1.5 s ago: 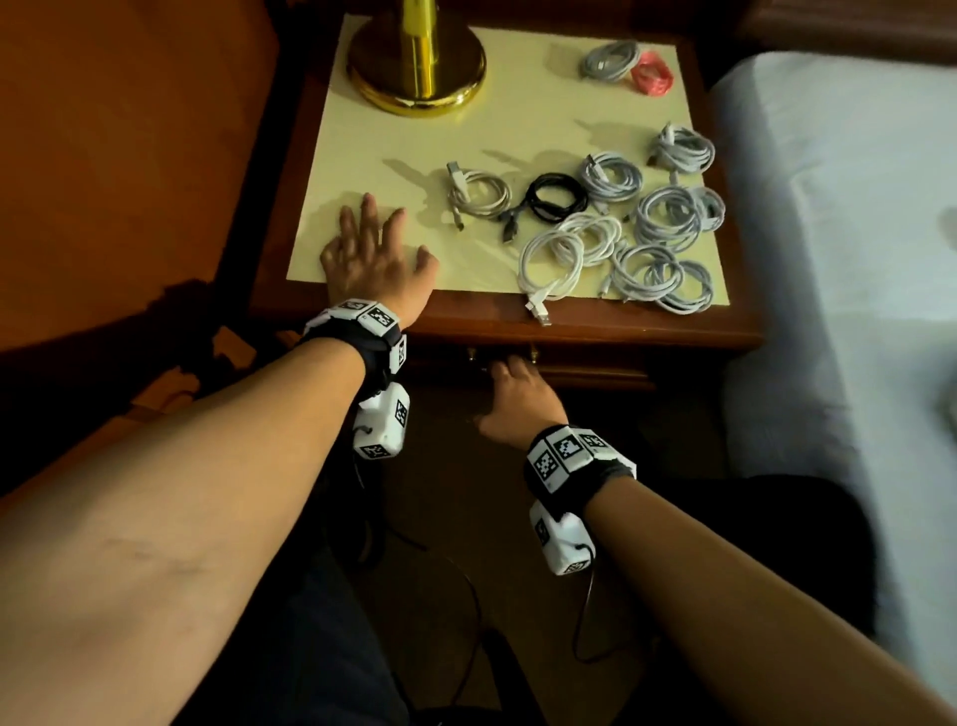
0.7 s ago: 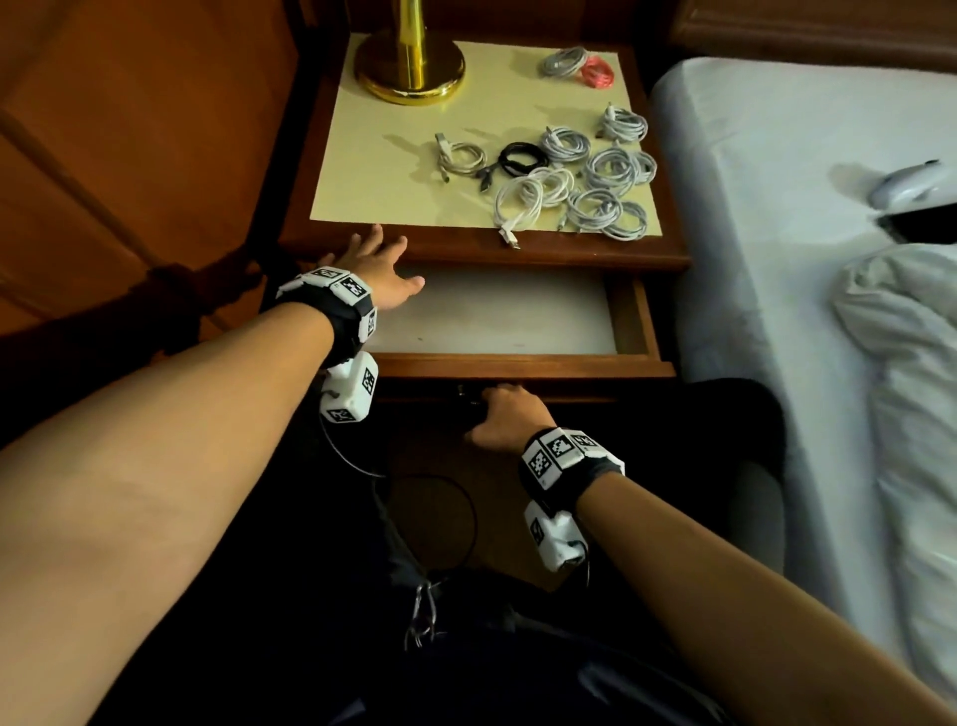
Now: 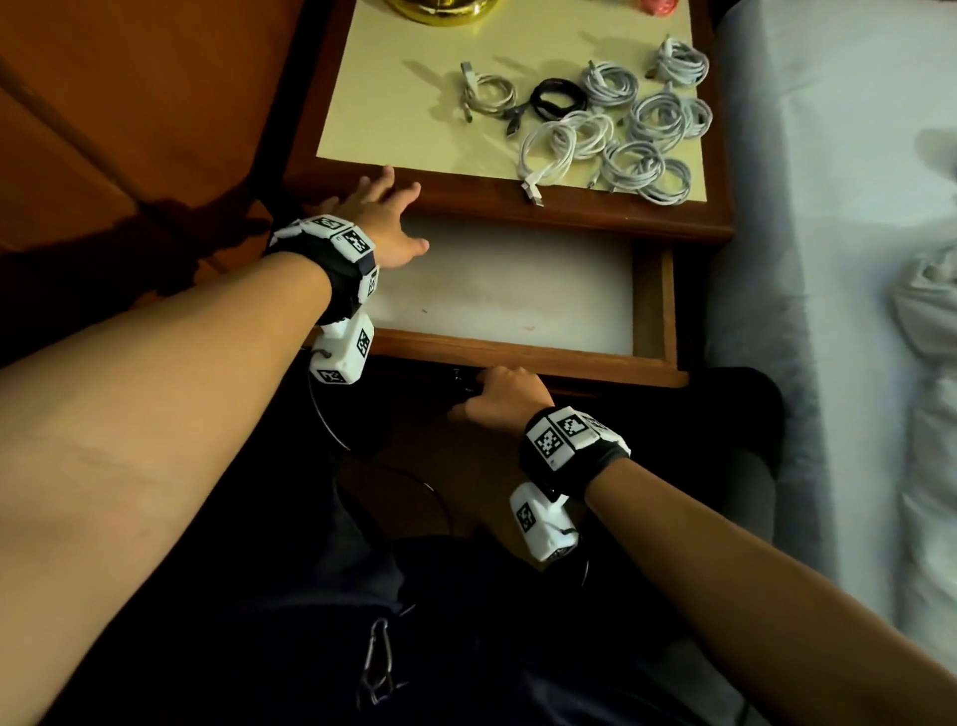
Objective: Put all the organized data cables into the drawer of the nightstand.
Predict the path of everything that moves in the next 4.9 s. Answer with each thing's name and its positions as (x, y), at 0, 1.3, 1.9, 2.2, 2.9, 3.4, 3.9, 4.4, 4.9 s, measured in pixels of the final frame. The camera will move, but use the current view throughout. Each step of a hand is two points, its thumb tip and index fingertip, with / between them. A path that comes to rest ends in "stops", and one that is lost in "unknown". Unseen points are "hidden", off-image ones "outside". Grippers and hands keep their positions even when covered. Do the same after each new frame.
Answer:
coiled white cable: (546, 153) (527, 226) (491, 301) stops
coiled white cable: (583, 133) (583, 133) (583, 133) (568, 136) (523, 281) (521, 303) stops
coiled pale grey cable: (631, 165) (631, 165) (631, 165) (631, 165) (631, 165) (627, 163) (627, 173) (550, 292) (553, 316)
coiled pale grey cable: (667, 181) (667, 181) (667, 181) (667, 181) (667, 181) (667, 181) (667, 181) (667, 181) (641, 197)
left hand: (427, 241)/(416, 183) (421, 198)/(405, 155) (440, 188)/(418, 143) (441, 194)/(425, 138) (440, 201)/(426, 138) stops
right hand: (448, 404)/(480, 407) (525, 251)/(522, 236) (525, 195)/(530, 210) (549, 155)/(567, 122) (520, 291)/(536, 282) (603, 174)/(614, 150) (617, 181)/(626, 170) (541, 268)/(547, 254) (604, 221)/(641, 201)

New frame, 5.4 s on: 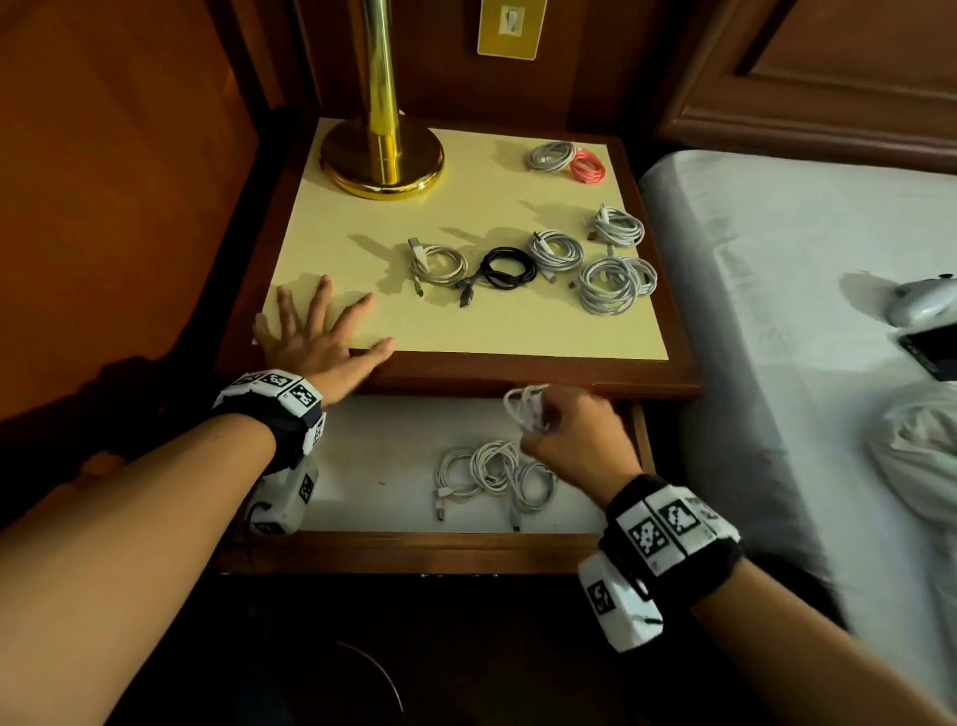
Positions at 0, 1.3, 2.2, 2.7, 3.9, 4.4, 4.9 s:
coiled beige cable: (438, 263) (439, 398) (395, 450) stops
coiled black cable: (507, 268) (507, 268) (484, 277) (473, 415) (464, 465) stops
coiled pale grey cable: (606, 286) (606, 286) (606, 286) (606, 286) (496, 444) (509, 448) (509, 448)
coiled pale grey cable: (639, 277) (639, 277) (639, 277) (639, 277) (639, 277) (632, 272) (541, 386)
left hand: (392, 342)/(369, 296) (374, 328)/(351, 284) (373, 326)/(347, 284) stops
right hand: (526, 437)/(538, 428) (437, 429)/(457, 421) (445, 295)/(482, 274) (473, 445)/(469, 440) (501, 457)/(494, 444) (591, 315)/(616, 281) (535, 416)/(542, 407)

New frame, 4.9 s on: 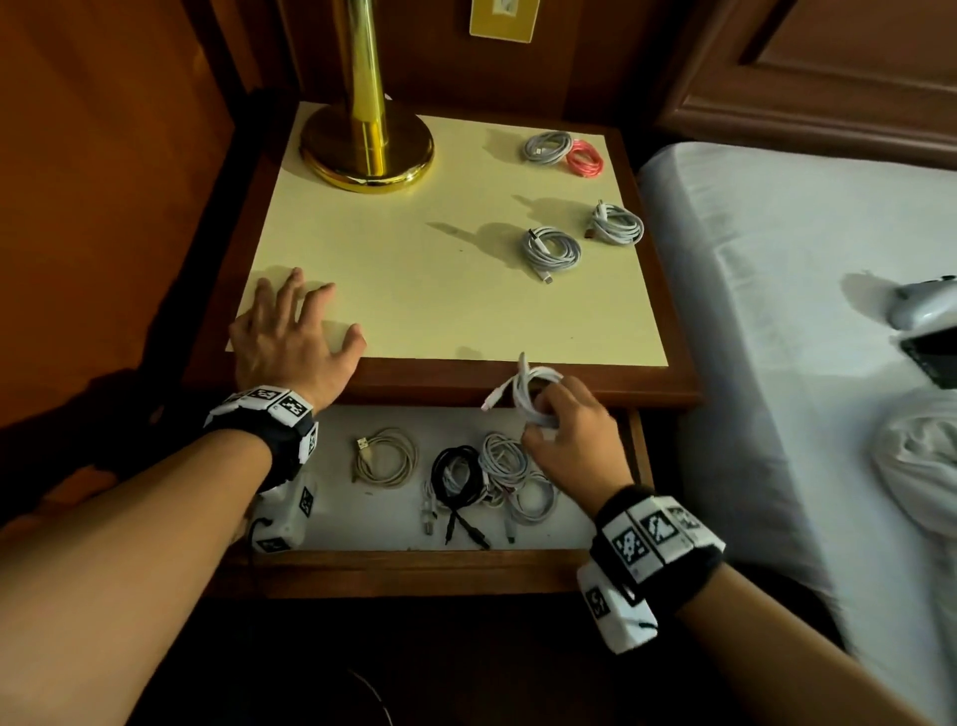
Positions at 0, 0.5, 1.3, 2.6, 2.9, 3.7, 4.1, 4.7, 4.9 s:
coiled pale grey cable: (537, 394) (474, 518) stops
coiled pale grey cable: (550, 249) (550, 249) (481, 424) hidden hidden hidden hidden hidden hidden
coiled pale grey cable: (616, 225) (616, 225) (616, 225) (471, 430) (384, 485) stops
coiled grey cable: (547, 147) (547, 147) (547, 147) (547, 147) (547, 147) (531, 191) (423, 399) (410, 486) (410, 486)
coiled red cable: (585, 159) (585, 159) (585, 159) (585, 159) (585, 159) (585, 159) (585, 159) (572, 153) (567, 173)
right hand: (530, 428)/(538, 418) (517, 294)/(521, 266) (480, 466)/(473, 439) (471, 452)/(476, 435) (506, 261)/(507, 257) (525, 212)/(536, 213) (435, 427)/(451, 422) (558, 185)/(576, 151) (558, 204)/(574, 176)

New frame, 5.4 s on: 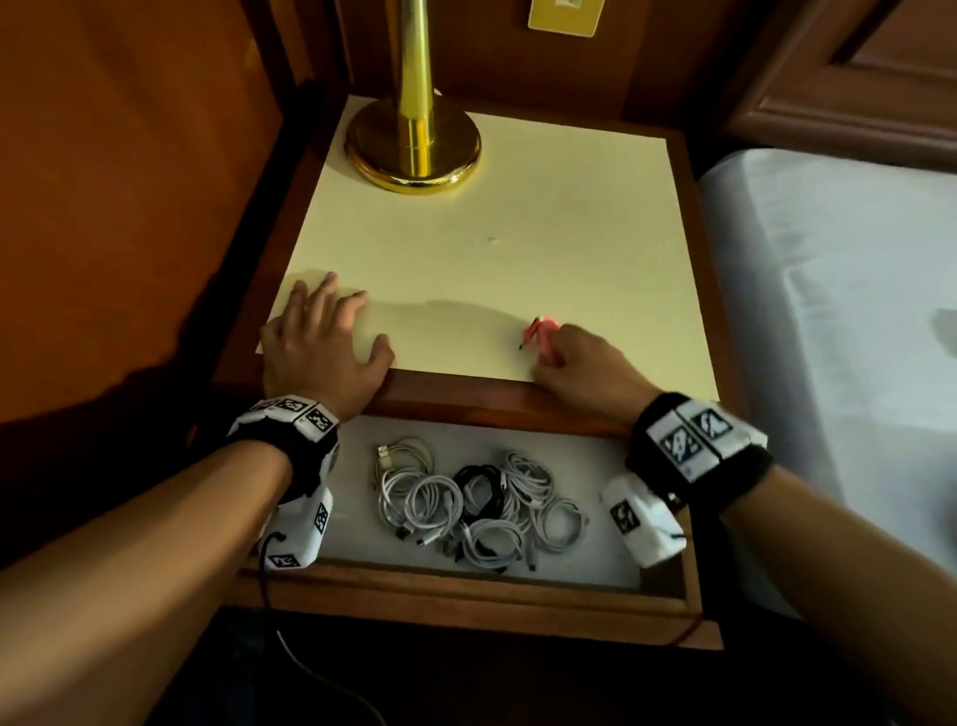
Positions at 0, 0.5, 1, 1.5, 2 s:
wooden nightstand drawer: (471, 530) (471, 530) (477, 528) (475, 511) (486, 430)
coiled red cable: (546, 340) (461, 534) (461, 534) (461, 534) hidden
left hand: (381, 341)/(361, 299) (379, 342)/(361, 299) (425, 447)/(405, 382) (413, 557)/(445, 514) (418, 403)/(469, 320)
right hand: (538, 371)/(553, 371) (495, 505)/(493, 502) (511, 634)/(515, 575) (537, 589)/(542, 518) (554, 439)/(558, 333)

